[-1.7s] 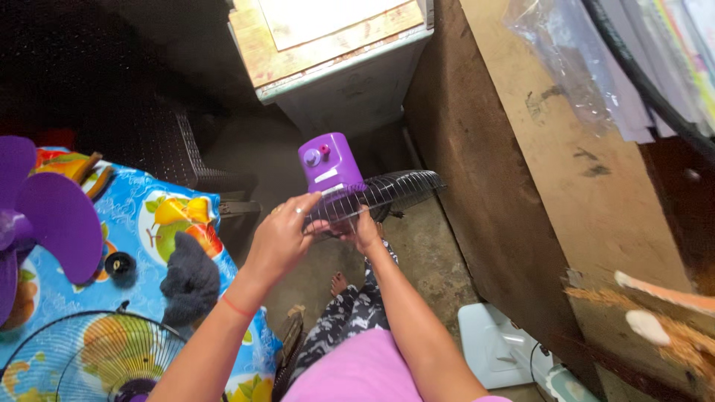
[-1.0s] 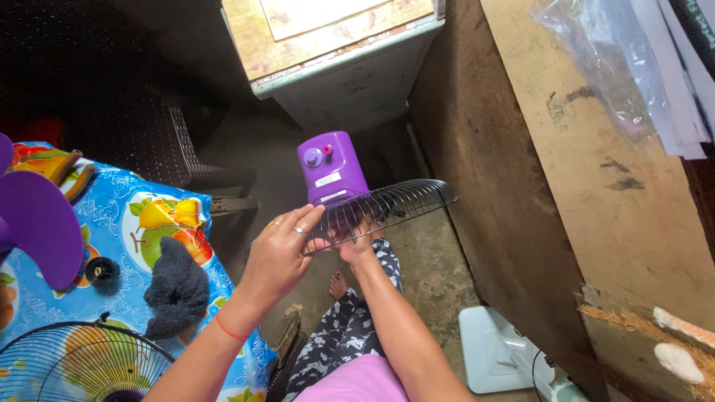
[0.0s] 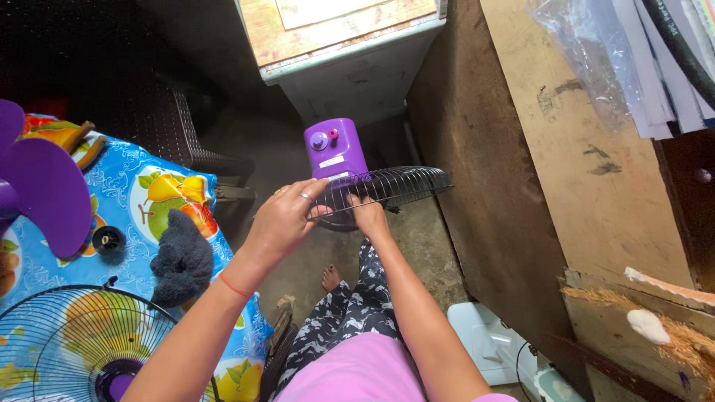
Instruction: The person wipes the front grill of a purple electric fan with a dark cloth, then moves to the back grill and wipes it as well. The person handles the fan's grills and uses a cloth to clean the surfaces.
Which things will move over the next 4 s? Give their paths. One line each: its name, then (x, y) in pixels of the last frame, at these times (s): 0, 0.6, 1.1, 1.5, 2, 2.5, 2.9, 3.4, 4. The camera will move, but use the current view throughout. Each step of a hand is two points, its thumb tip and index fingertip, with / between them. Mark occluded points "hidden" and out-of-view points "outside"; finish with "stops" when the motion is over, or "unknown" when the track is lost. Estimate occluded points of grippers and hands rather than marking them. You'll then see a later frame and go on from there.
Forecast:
purple electric fan with black rear grill: (346, 182) (345, 181) (348, 183) (340, 209) (340, 209) (341, 189) (344, 180) stops
left hand: (328, 211)/(326, 180) (327, 212)/(325, 181) (324, 213)/(324, 182) (325, 241)/(305, 177) (300, 256)/(273, 197) (333, 225)/(319, 185) (326, 216)/(321, 189) (327, 216)/(322, 188) (329, 224)/(318, 187)
right hand: (351, 195)/(357, 202) (355, 195)/(355, 200) (356, 190)/(343, 195) (381, 205)/(372, 209) (425, 219)/(418, 227) (368, 186)/(358, 199) (369, 184)/(354, 202) (369, 185)/(349, 198) (367, 188)/(356, 201)

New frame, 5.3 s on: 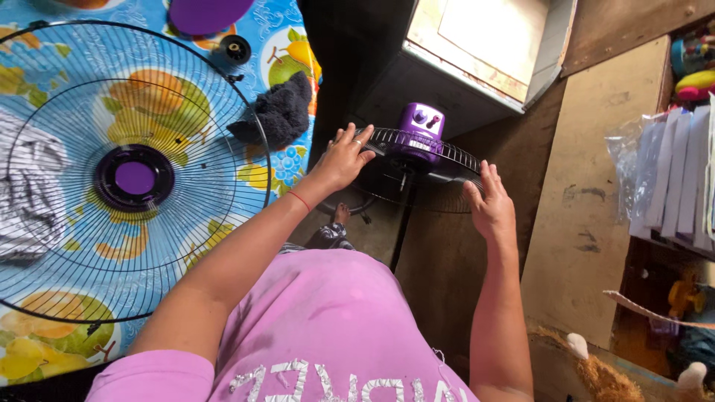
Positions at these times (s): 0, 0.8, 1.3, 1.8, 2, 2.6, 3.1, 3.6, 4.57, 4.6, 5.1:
dark grey cloth: (279, 113) (279, 113) (300, 115) (332, 113) (340, 165) (388, 222) (419, 169) (431, 202) (394, 112) (393, 117) (388, 120)
purple electric fan with black rear grill: (416, 152) (419, 148) (433, 151) (433, 151) (433, 151) (433, 151) (464, 149) (503, 156) (435, 143) (433, 142) (419, 144)
left hand: (373, 155)/(371, 126) (375, 158)/(365, 121) (272, 145)/(273, 120) (294, 113)/(311, 99) (360, 142)/(395, 142) (472, 196)/(481, 189) (473, 149)/(502, 144) (478, 161)/(504, 142) (437, 156)/(442, 109) (437, 156)/(442, 112) (439, 152)/(439, 122)
right hand: (467, 183)/(485, 161) (458, 162)/(468, 143) (321, 162)/(320, 123) (371, 142)/(382, 116) (406, 173)/(456, 136) (443, 216)/(432, 213) (443, 166)/(439, 169) (465, 206)/(464, 201) (421, 159)/(407, 168) (421, 160)/(406, 168) (422, 163)/(396, 164)

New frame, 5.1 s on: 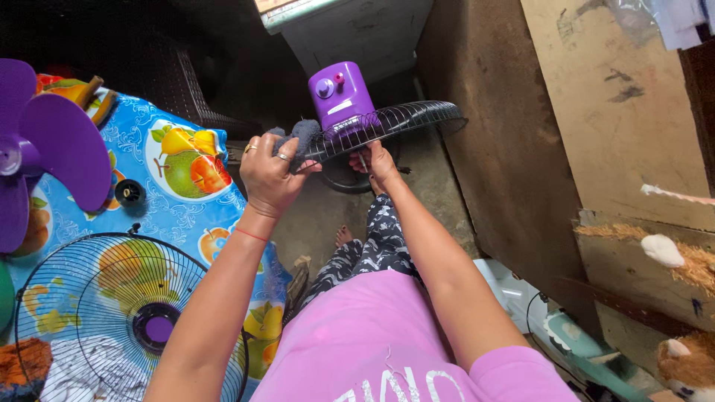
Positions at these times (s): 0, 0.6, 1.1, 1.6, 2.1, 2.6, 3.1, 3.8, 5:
dark grey cloth: (296, 140) (275, 163) (338, 237) (297, 72) (321, 156) (301, 163) (186, 237) (227, 215) (219, 231)
purple electric fan with black rear grill: (351, 125) (353, 134) (353, 136) (353, 136) (358, 147) (341, 156) (332, 138) stops
purple three-blade fan propeller: (17, 156) (17, 156) (17, 156) (17, 156) (17, 156) (17, 156) (17, 156) (17, 156) (11, 141)
left hand: (322, 168)/(296, 141) (287, 181)/(261, 160) (319, 248)/(349, 223) (276, 207)/(239, 180) (306, 195)/(295, 182) (289, 202)/(280, 193) (209, 249)/(204, 210) (267, 333)/(210, 327) (250, 322)/(224, 308)
right hand: (372, 136)/(353, 154) (384, 149)/(382, 154) (339, 228)/(325, 212) (327, 128)/(304, 91) (325, 158)/(336, 143) (318, 163)/(328, 150) (251, 255)/(208, 229) (220, 209)/(216, 196) (65, 126)/(75, 127)

